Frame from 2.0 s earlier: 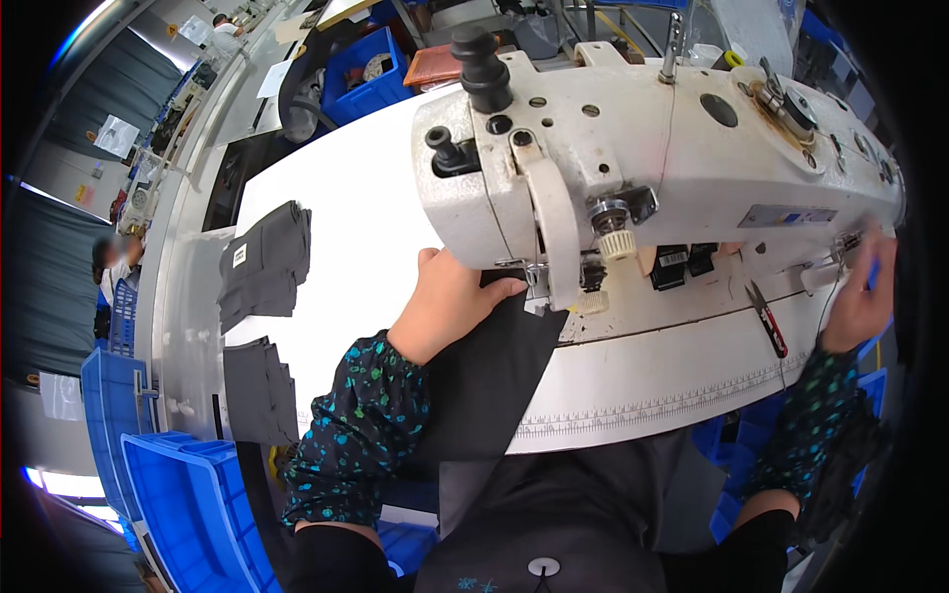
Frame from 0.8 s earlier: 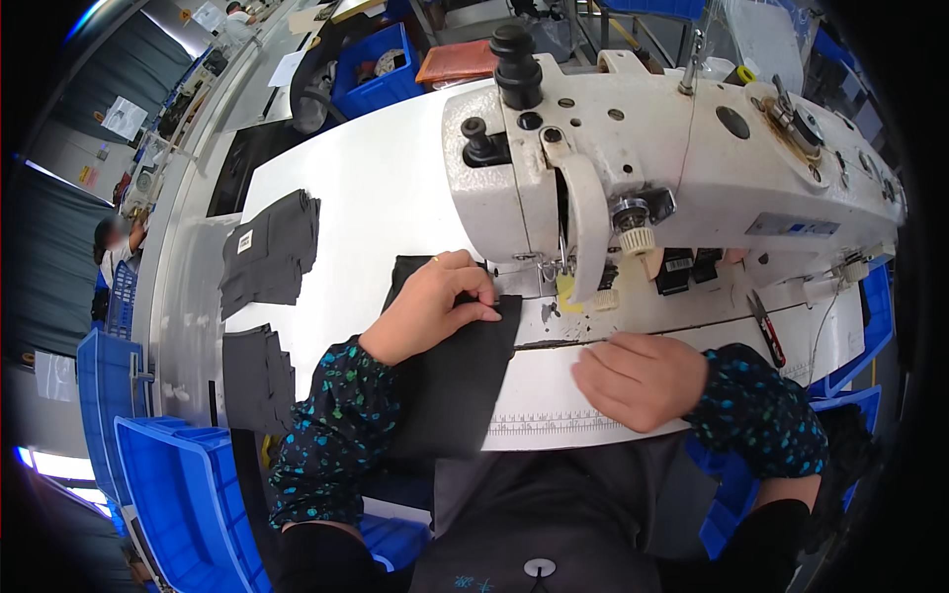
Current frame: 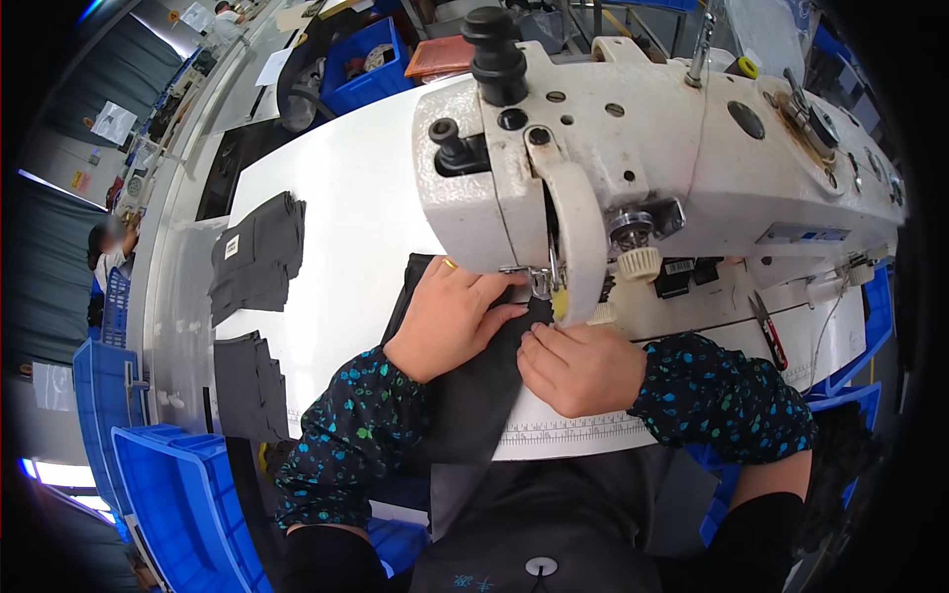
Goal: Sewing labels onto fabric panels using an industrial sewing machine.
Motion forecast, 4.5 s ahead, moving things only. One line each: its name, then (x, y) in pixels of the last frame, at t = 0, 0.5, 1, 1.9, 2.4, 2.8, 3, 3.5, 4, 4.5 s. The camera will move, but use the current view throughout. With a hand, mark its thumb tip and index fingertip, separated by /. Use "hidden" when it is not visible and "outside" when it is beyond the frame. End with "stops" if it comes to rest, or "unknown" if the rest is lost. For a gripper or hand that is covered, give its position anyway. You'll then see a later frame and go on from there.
dark gray fabric panel: (467, 381) (473, 377) (473, 378) (481, 382) (487, 380) (490, 368) (481, 365) (472, 361) (474, 353) (472, 321)
left hand: (515, 307)/(512, 283) (512, 302)/(504, 285) (512, 300)/(510, 272) (516, 294)/(515, 279) (518, 291)/(512, 283) (459, 302)/(432, 263) (429, 349)/(394, 340) (419, 336)/(382, 353) (422, 328)/(385, 342) (424, 274)/(393, 287)
right hand: (543, 372)/(530, 352) (548, 364)/(535, 344) (546, 366)/(531, 347) (555, 346)/(544, 341) (562, 342)/(549, 331) (557, 387)/(547, 368) (565, 418)/(550, 397) (561, 425)/(547, 407) (562, 415)/(550, 397) (565, 351)/(554, 341)

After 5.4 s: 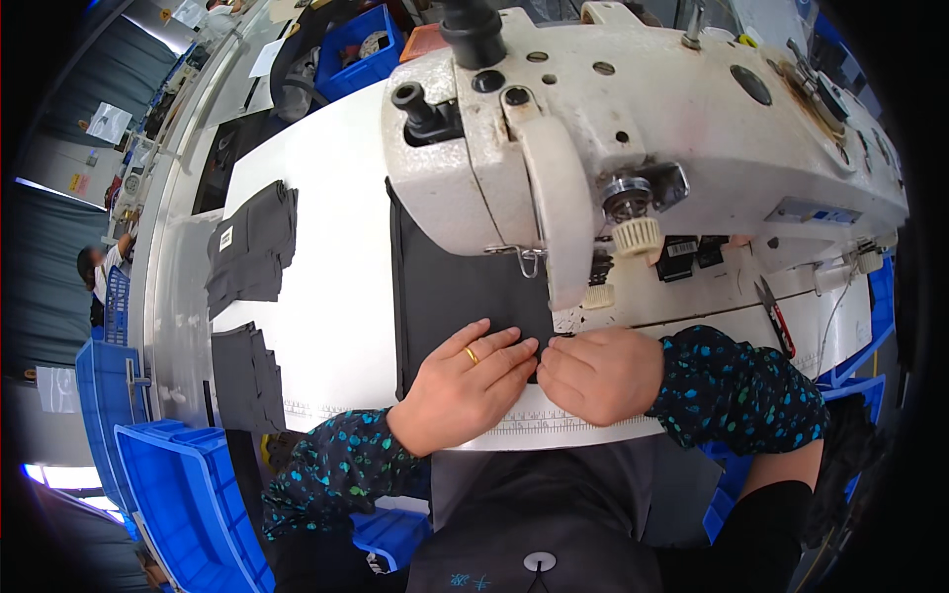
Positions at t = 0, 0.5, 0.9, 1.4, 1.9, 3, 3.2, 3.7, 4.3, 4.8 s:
dark gray fabric panel: (464, 289) (443, 253) (434, 242) (418, 223) (413, 215) (436, 333) (439, 334) (445, 340) (409, 300) (419, 305)
left hand: (515, 380)/(527, 364) (511, 311)/(520, 301) (498, 323)/(521, 297) (488, 286)/(517, 265) (478, 263)/(494, 246) (510, 289)/(496, 268) (516, 291)/(505, 264) (510, 279)/(497, 271) (516, 263)/(514, 242) (497, 278)/(494, 244)
right hand: (564, 386)/(559, 372) (557, 321)/(548, 309) (565, 310)/(549, 300) (566, 299)/(582, 285) (559, 295)/(572, 280) (549, 353)/(529, 332) (556, 359)/(536, 344) (552, 361)/(539, 344) (559, 338)/(546, 324) (561, 350)/(549, 339)

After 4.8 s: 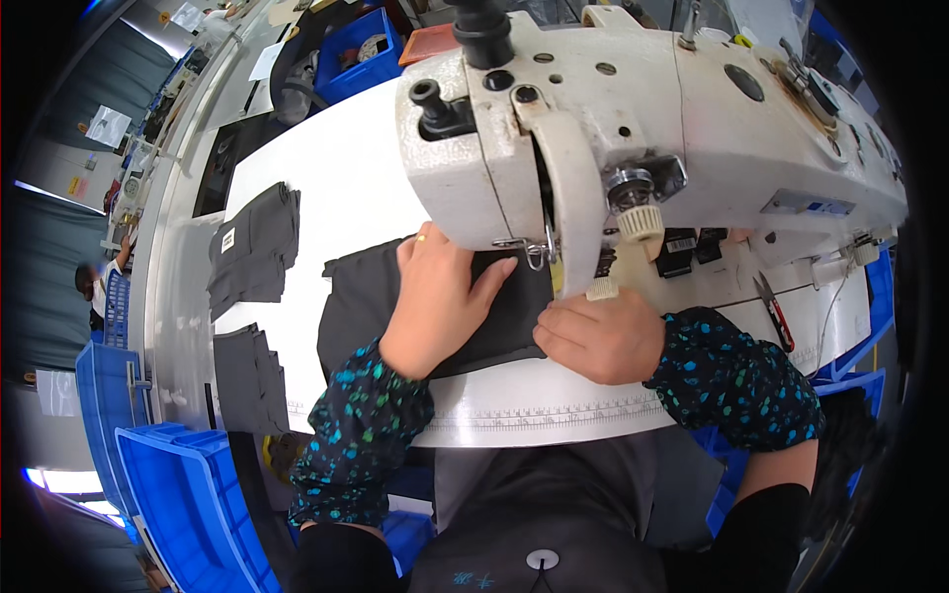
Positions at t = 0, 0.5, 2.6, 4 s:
dark gray fabric panel: (423, 304) (434, 296) (418, 274) (401, 257)
left hand: (499, 277)/(496, 243) (514, 359)/(523, 348) (510, 324)/(532, 293) (498, 282)/(520, 261)
right hand: (563, 346)/(551, 336) (560, 364)/(556, 353) (574, 313)/(593, 311) (563, 281)/(587, 272)

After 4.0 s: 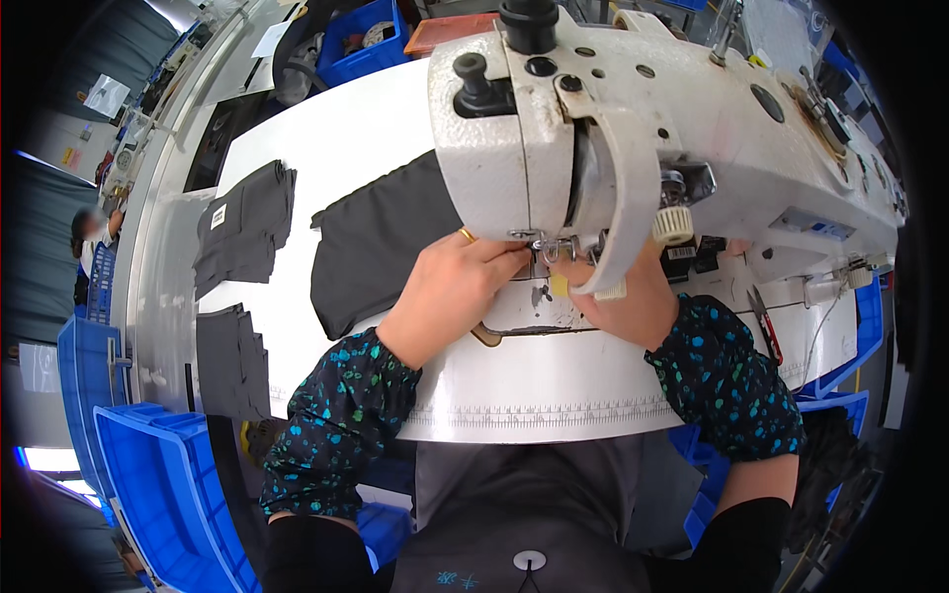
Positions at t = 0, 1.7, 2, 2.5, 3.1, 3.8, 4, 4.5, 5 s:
dark gray fabric panel: (397, 245) (467, 377) (474, 404) (473, 439) (467, 443) (454, 436) (438, 441) (453, 303) (457, 309)
left hand: (495, 277)/(519, 257) (405, 388)/(406, 365) (461, 373)/(447, 355) (460, 400)/(445, 395) (459, 401)/(455, 386) (455, 369)/(450, 364) (434, 371)/(432, 368) (504, 264)/(499, 248) (501, 265)/(502, 225)
right hand: (560, 280)/(584, 273) (536, 420)/(518, 374) (523, 443)/(511, 400) (531, 417)/(546, 401) (529, 420)/(542, 413) (533, 424)/(528, 406) (522, 444)/(494, 433) (529, 353)/(520, 331) (533, 357)/(527, 331)

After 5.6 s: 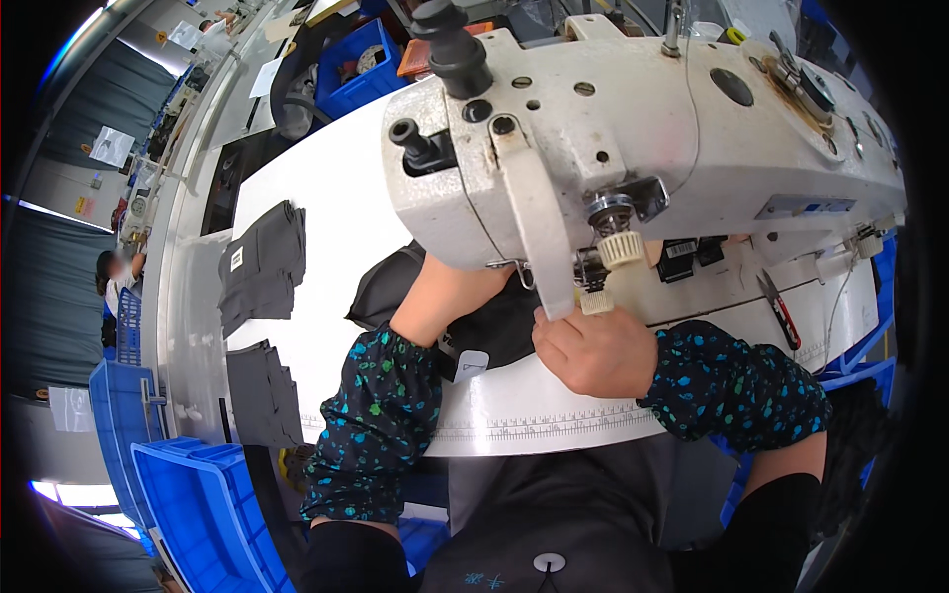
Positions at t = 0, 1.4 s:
dark gray fabric panel: (467, 323) (445, 295)
left hand: (514, 262)/(520, 239) (509, 355)/(516, 325)

